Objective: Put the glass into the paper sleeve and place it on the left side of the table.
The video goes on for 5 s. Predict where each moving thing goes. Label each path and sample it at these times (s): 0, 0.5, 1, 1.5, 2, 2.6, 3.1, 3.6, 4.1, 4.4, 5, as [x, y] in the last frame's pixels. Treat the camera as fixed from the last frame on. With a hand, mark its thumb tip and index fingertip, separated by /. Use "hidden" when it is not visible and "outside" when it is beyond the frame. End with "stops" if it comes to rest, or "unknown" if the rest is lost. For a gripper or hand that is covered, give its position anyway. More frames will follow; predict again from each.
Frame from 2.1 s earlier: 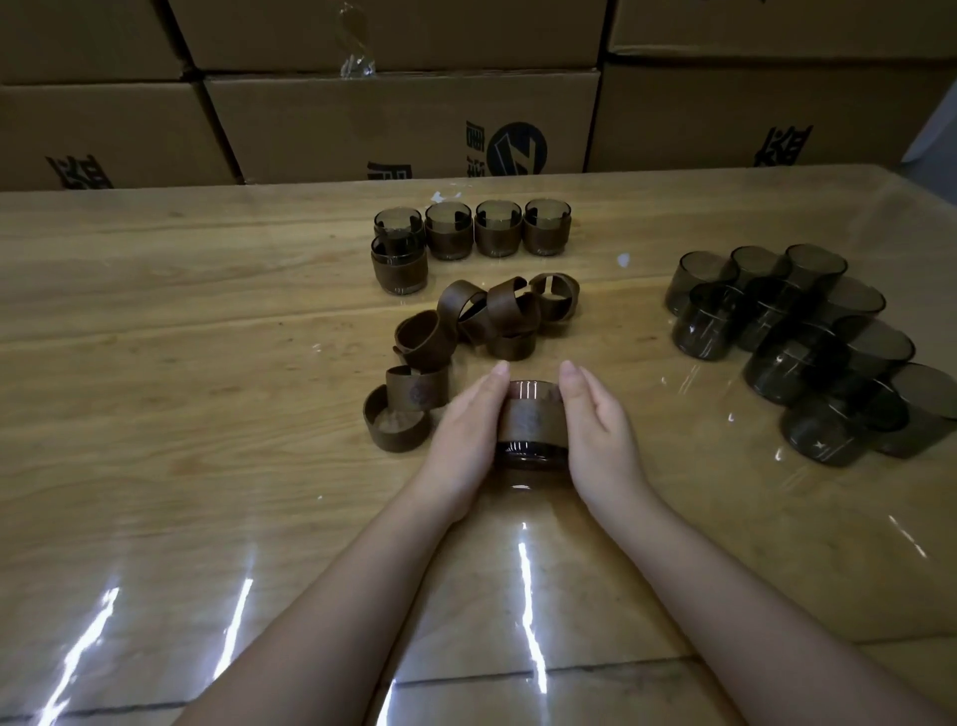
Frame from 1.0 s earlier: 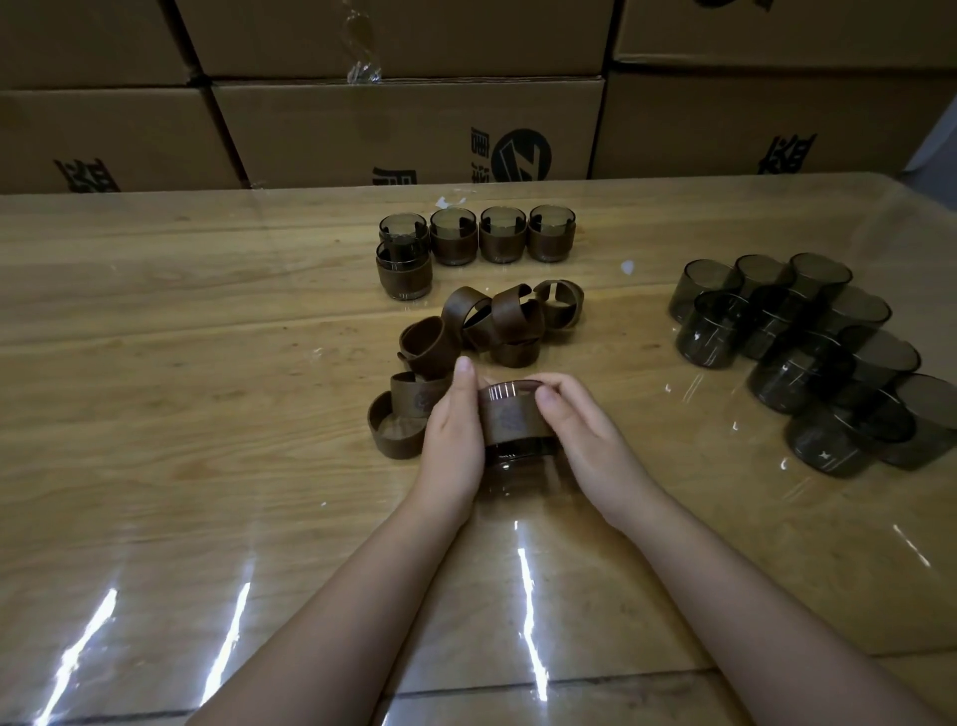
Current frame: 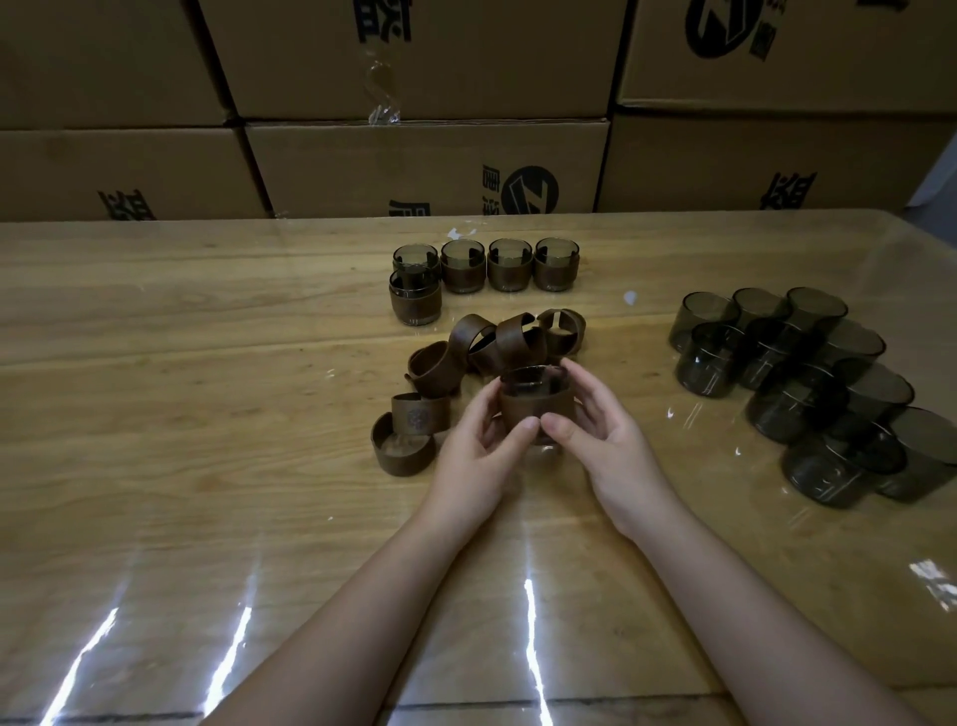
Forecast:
smoky glass with brown sleeve: [537, 401] [523, 357] [458, 258] [468, 278] [468, 290] stops
left hand: [534, 422]/[513, 374] [563, 383]/[497, 309] [483, 274]/[433, 237] [490, 299]/[448, 260] [473, 305]/[453, 284] [471, 305]/[450, 284] [469, 302]/[452, 286] [472, 297]/[454, 281] [409, 247]/[410, 255] [560, 356]/[556, 393] [490, 399]/[505, 426]
right hand: [541, 422]/[560, 360] [577, 396]/[573, 367] [568, 397]/[556, 382] [552, 409]/[536, 404] [553, 412]/[536, 410] [558, 410]/[538, 410] [566, 407]/[539, 411] [564, 406]/[539, 410] [566, 405]/[539, 410] [576, 404]/[552, 409] [713, 378]/[726, 341]

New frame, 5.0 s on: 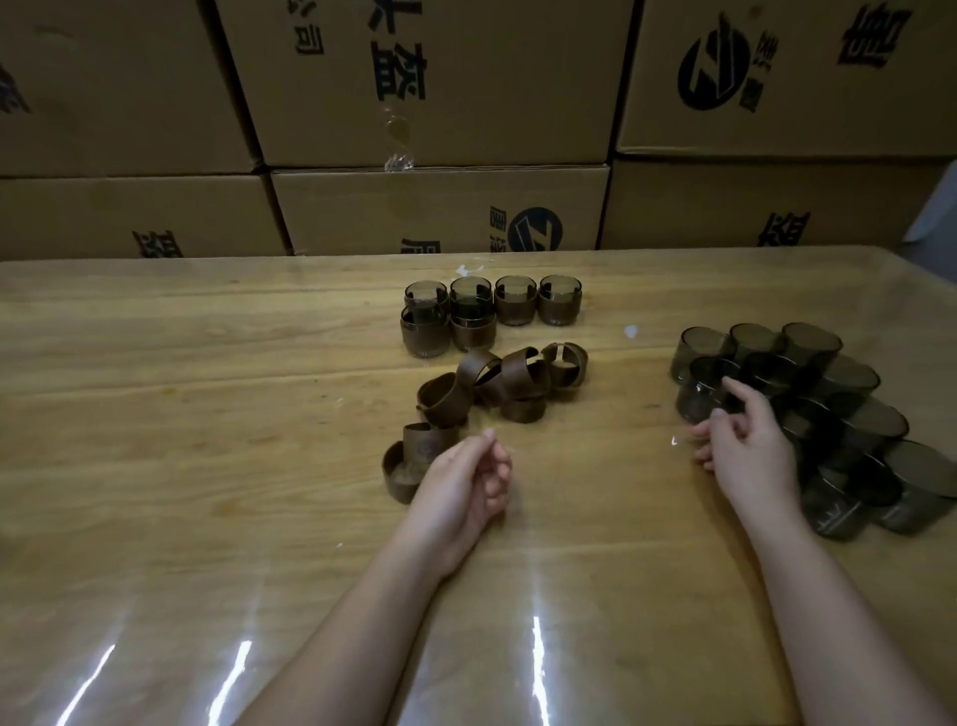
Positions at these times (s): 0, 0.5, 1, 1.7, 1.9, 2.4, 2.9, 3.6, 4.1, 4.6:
smoky glass cup: [706, 389] [690, 388] [641, 398] [524, 429] [525, 432] [529, 437] [524, 423] [521, 412] [524, 423] [551, 441]
left hand: [495, 429]/[509, 455] [491, 424]/[501, 445] [505, 435]/[524, 443] [497, 419]/[540, 427] [481, 406]/[544, 444] [491, 414]/[558, 454] [520, 439]/[522, 427] [546, 451]/[483, 396] [544, 457]/[498, 395] [559, 476]/[527, 405]
right hand: [711, 410]/[723, 374] [679, 414]/[685, 410] [671, 402]/[657, 417] [579, 431]/[552, 414] [567, 449]/[546, 407] [562, 442]/[549, 398] [566, 441]/[554, 398] [561, 450]/[553, 406] [573, 441]/[563, 399] [580, 429]/[559, 391]

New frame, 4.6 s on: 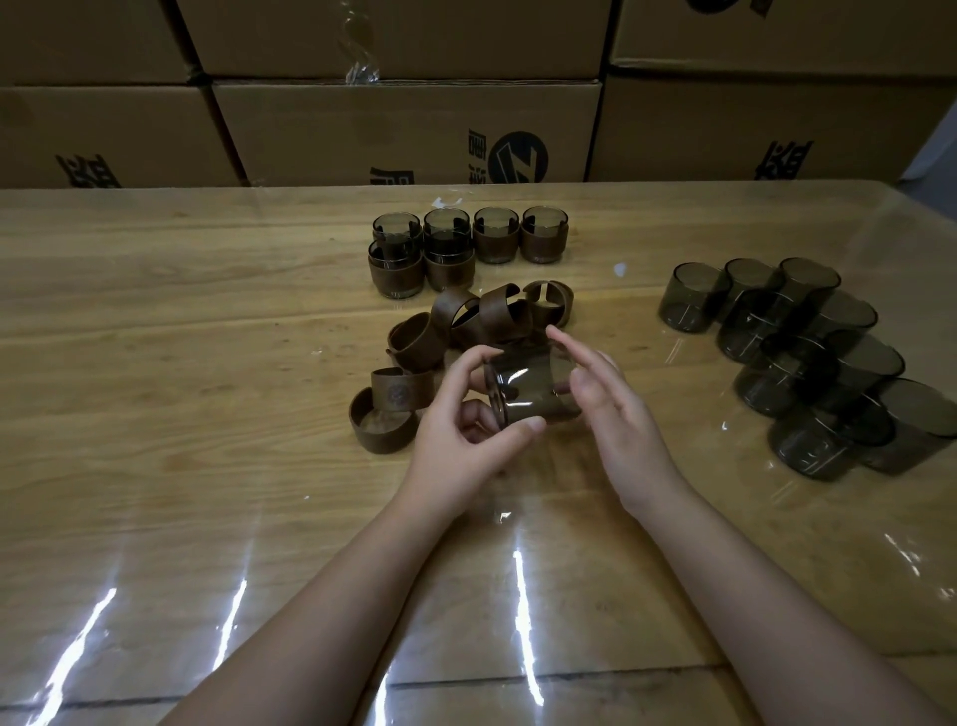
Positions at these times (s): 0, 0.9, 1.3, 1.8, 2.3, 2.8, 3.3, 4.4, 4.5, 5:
smoky glass cup: [532, 383] [503, 351] [540, 394] [519, 368] [535, 385] [527, 377] [521, 379] [491, 399] [491, 401] [519, 411]
left hand: [541, 421]/[507, 345] [513, 394]/[460, 317] [531, 409]/[503, 355] [528, 403]/[480, 328] [530, 408]/[502, 353] [535, 409]/[494, 330] [532, 405]/[472, 322] [498, 380]/[496, 350] [488, 378]/[494, 353] [509, 379]/[528, 371]
right hand: [565, 370]/[543, 329] [600, 350]/[548, 362] [604, 352]/[550, 360] [585, 362]/[534, 380] [580, 366]/[534, 362] [532, 401]/[552, 348] [526, 411]/[542, 352] [498, 426]/[516, 355] [493, 436]/[508, 349] [505, 402]/[510, 353]

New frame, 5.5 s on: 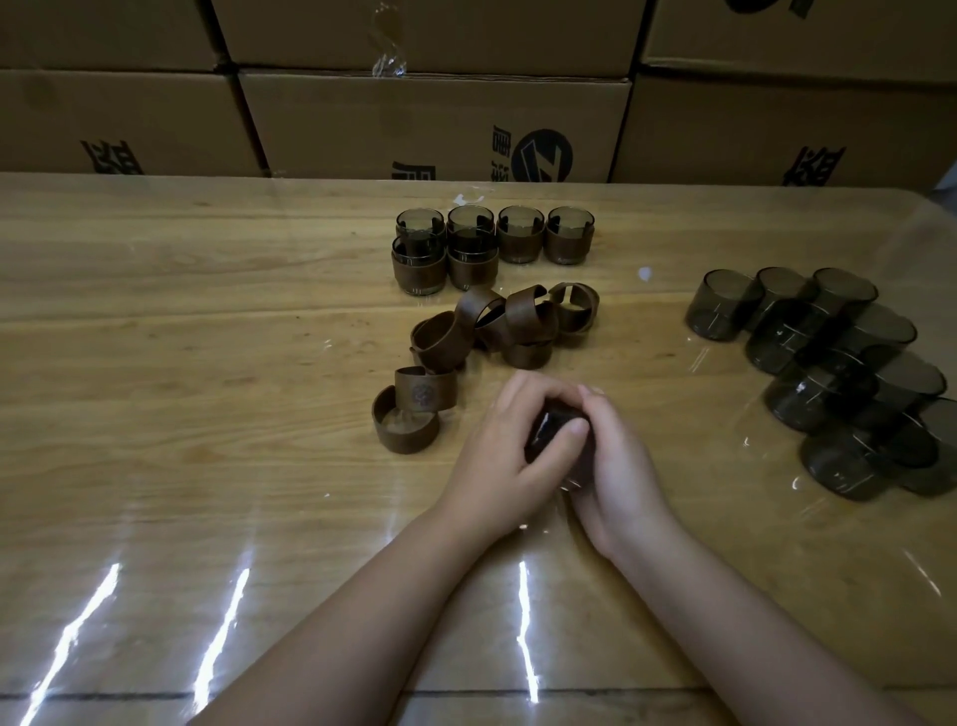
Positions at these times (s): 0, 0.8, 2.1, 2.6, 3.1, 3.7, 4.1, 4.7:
smoky glass cup: [559, 440] [561, 420] hidden hidden [511, 385] [516, 386] [525, 397] [537, 397]
brown paper sleeve: [425, 389] [425, 389] [425, 389] [405, 364] [545, 344] [539, 379] [547, 402] [537, 397]
left hand: [581, 419]/[586, 401] [568, 394]/[563, 395] unknown
right hand: [570, 389]/[541, 382] [580, 392]/[560, 382] [451, 381]/[430, 343] [409, 364]/[404, 342] [586, 379]/[570, 366] [586, 389]/[566, 383] [517, 428]/[539, 338] [573, 378]/[558, 345]

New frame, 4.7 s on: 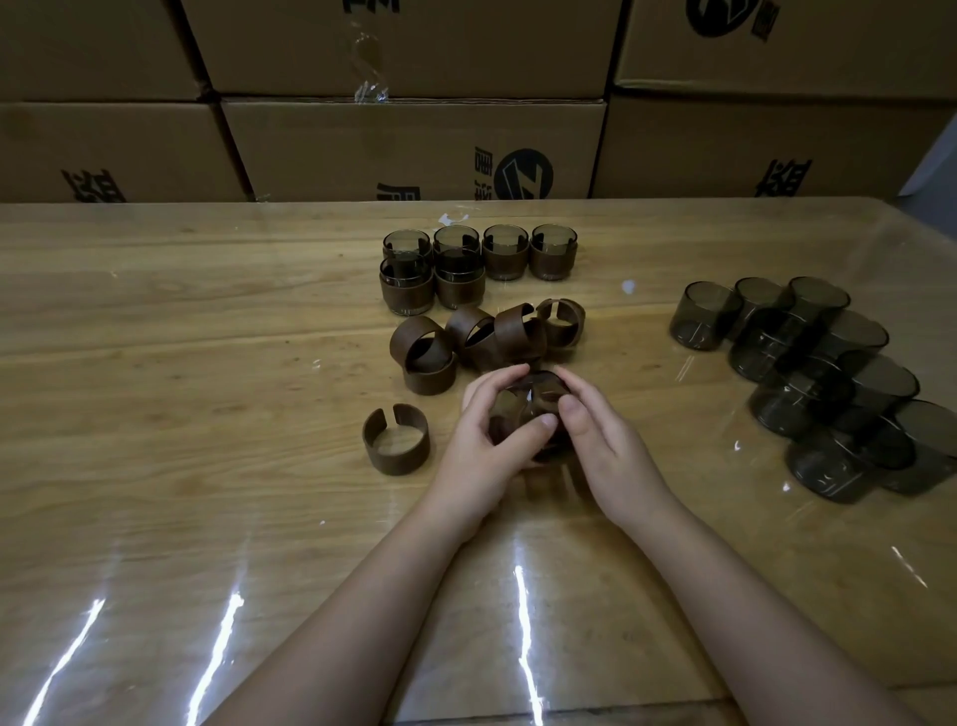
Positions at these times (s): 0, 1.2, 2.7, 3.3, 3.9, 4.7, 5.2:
smoky glass cup: [529, 415] [536, 412] [563, 427] [554, 418] [529, 373] [536, 385] [538, 383]
brown paper sleeve: [529, 415] [533, 410] [558, 418] [565, 403] [531, 366] [536, 381] [538, 380]
left hand: [551, 416]/[534, 362] [530, 398]/[526, 372] [538, 409]/[551, 368] [554, 411]/[551, 379] [492, 391]/[535, 388] [540, 421]/[502, 350] [539, 417]/[506, 352]
right hand: [563, 395]/[547, 362] [559, 380]/[535, 377] [615, 395]/[587, 350] [547, 404]/[559, 347] [554, 402]/[570, 343] [544, 426]/[574, 350] [548, 423]/[580, 346]

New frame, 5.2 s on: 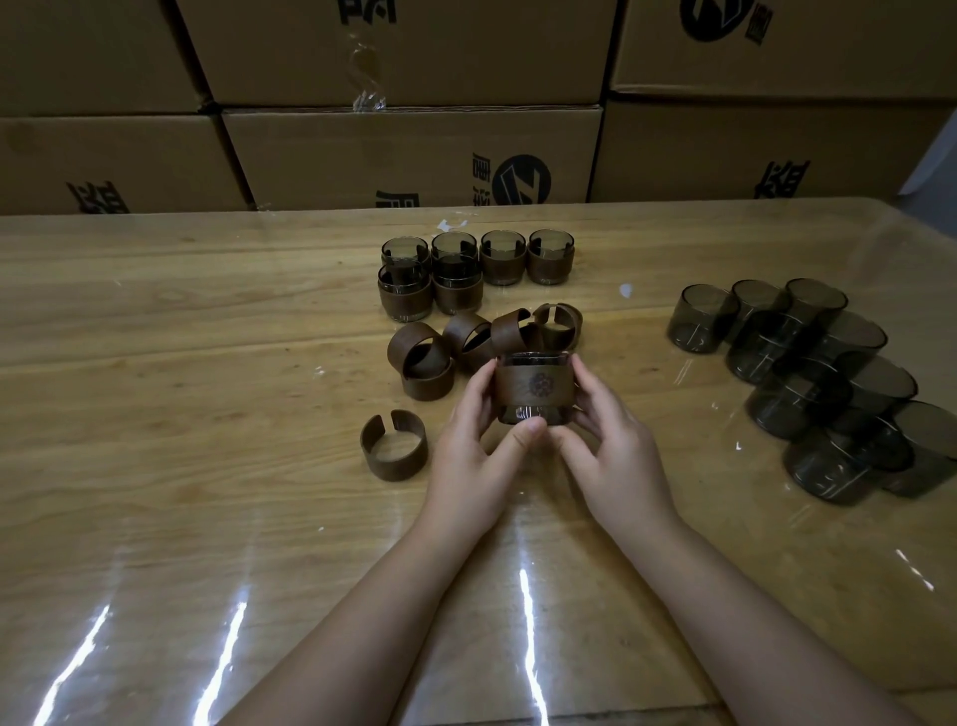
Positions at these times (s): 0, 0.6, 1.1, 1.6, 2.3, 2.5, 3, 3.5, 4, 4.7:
smoky glass cup: [534, 388] [532, 386] [532, 384] [537, 383] [530, 393] [536, 393] [545, 354] [511, 263] [508, 286] [514, 280]
brown paper sleeve: [534, 385] [532, 383] [532, 379] [534, 387] [530, 402] [536, 402] [544, 371] [513, 274] [510, 295] [514, 290]
left hand: [535, 422]/[501, 358] [530, 421]/[500, 362] [536, 416]/[504, 357] [544, 427]/[502, 358] [534, 405]/[505, 367] [538, 407]/[511, 367] [558, 376]/[530, 302] [527, 275]/[507, 227] [520, 290]/[501, 250] [586, 424]/[602, 419]
right hand: [544, 428]/[575, 351] [544, 427]/[567, 357] [541, 428]/[566, 354] [567, 391]/[560, 367] [538, 410]/[557, 367] [556, 402]/[562, 364] [585, 379]/[579, 346] [564, 396]/[550, 384] [553, 402]/[539, 398] [541, 420]/[533, 414]

